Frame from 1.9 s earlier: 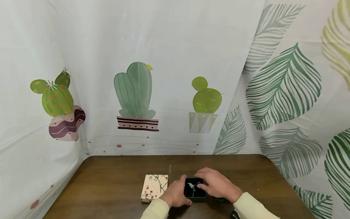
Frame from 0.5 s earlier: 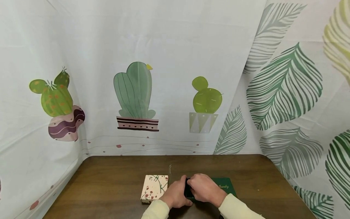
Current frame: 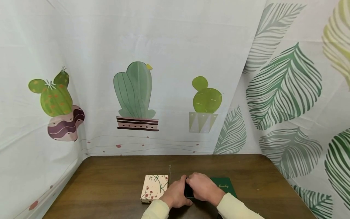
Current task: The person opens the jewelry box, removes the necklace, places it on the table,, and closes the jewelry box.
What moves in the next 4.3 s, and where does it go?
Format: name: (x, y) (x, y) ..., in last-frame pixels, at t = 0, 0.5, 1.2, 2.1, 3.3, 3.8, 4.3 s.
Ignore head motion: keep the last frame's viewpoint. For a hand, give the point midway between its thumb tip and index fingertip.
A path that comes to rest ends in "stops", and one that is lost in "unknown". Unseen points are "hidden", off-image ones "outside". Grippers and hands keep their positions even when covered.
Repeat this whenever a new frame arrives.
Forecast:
black velvet insert pad: (189, 189) (189, 189) (189, 189) (189, 189) (189, 189) (196, 189) (196, 188)
right hand: (192, 190) (192, 184) (194, 180) (194, 181) (202, 182) (203, 185) (204, 182)

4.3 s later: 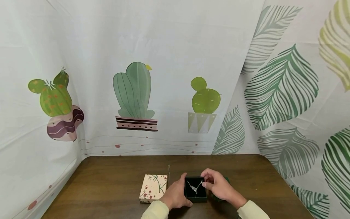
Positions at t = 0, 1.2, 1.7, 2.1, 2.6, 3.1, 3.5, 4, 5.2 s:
silver pendant necklace: (194, 189) (193, 177) (193, 176) (191, 175) (189, 170) (193, 173) (197, 175) (198, 169) (197, 161)
black velvet insert pad: (195, 187) (194, 176) (191, 176) (190, 176) (189, 175) (189, 175) (193, 177) (195, 177) (195, 179)
left hand: (191, 189) (187, 173) (189, 173) (190, 174) (189, 172) (190, 172) (190, 173) (190, 173) (189, 175)
right hand: (203, 182) (203, 169) (193, 181) (194, 181) (194, 180) (194, 178) (195, 170) (196, 166) (198, 160)

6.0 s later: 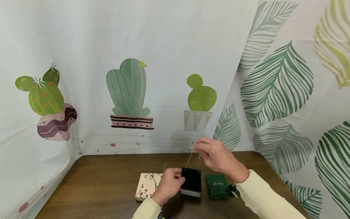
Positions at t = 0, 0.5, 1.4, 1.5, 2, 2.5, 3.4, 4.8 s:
silver pendant necklace: (195, 159) (196, 157) (202, 156) (205, 155) (204, 151) (209, 159) (205, 159) (202, 150)
black velvet insert pad: (191, 179) (191, 180) (190, 184) (189, 184) (187, 185) (186, 183) (190, 199) (182, 180)
left hand: (185, 175) (186, 176) (183, 182) (181, 182) (177, 184) (179, 181) (184, 193) (176, 180)
right hand: (197, 152) (198, 149) (207, 139) (208, 137) (214, 131) (211, 139) (209, 145) (208, 132)

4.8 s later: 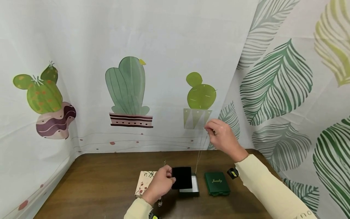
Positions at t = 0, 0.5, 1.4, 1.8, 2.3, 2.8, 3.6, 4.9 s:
silver pendant necklace: (201, 148) (202, 141) (202, 168) (202, 175) (201, 179) (200, 180) (202, 201) (202, 201)
black velvet insert pad: (182, 178) (182, 178) (180, 180) (180, 181) (182, 181) (183, 183) (187, 182) (193, 177)
left hand: (176, 178) (176, 179) (175, 180) (175, 181) (176, 176) (178, 177) (181, 177) (185, 181)
right hand: (207, 130) (207, 125) (209, 169) (206, 195) (205, 208) (203, 208) (190, 182) (193, 178)

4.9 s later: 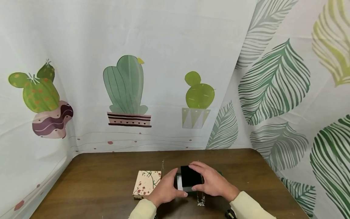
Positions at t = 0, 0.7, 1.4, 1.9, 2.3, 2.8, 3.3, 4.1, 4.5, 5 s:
black velvet insert pad: (191, 176) (191, 180) (187, 181) stops
right hand: (192, 178) (192, 182) (187, 185) (186, 185) (185, 183) (186, 182) (186, 184) (191, 181) (202, 182) (210, 186)

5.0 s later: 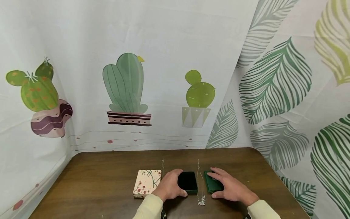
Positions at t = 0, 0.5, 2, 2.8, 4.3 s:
green jewelry box lid: (214, 182) (215, 183) (201, 179) (191, 180) (184, 184)
right hand: (210, 185) (212, 185) (198, 179) (190, 180) (183, 183)

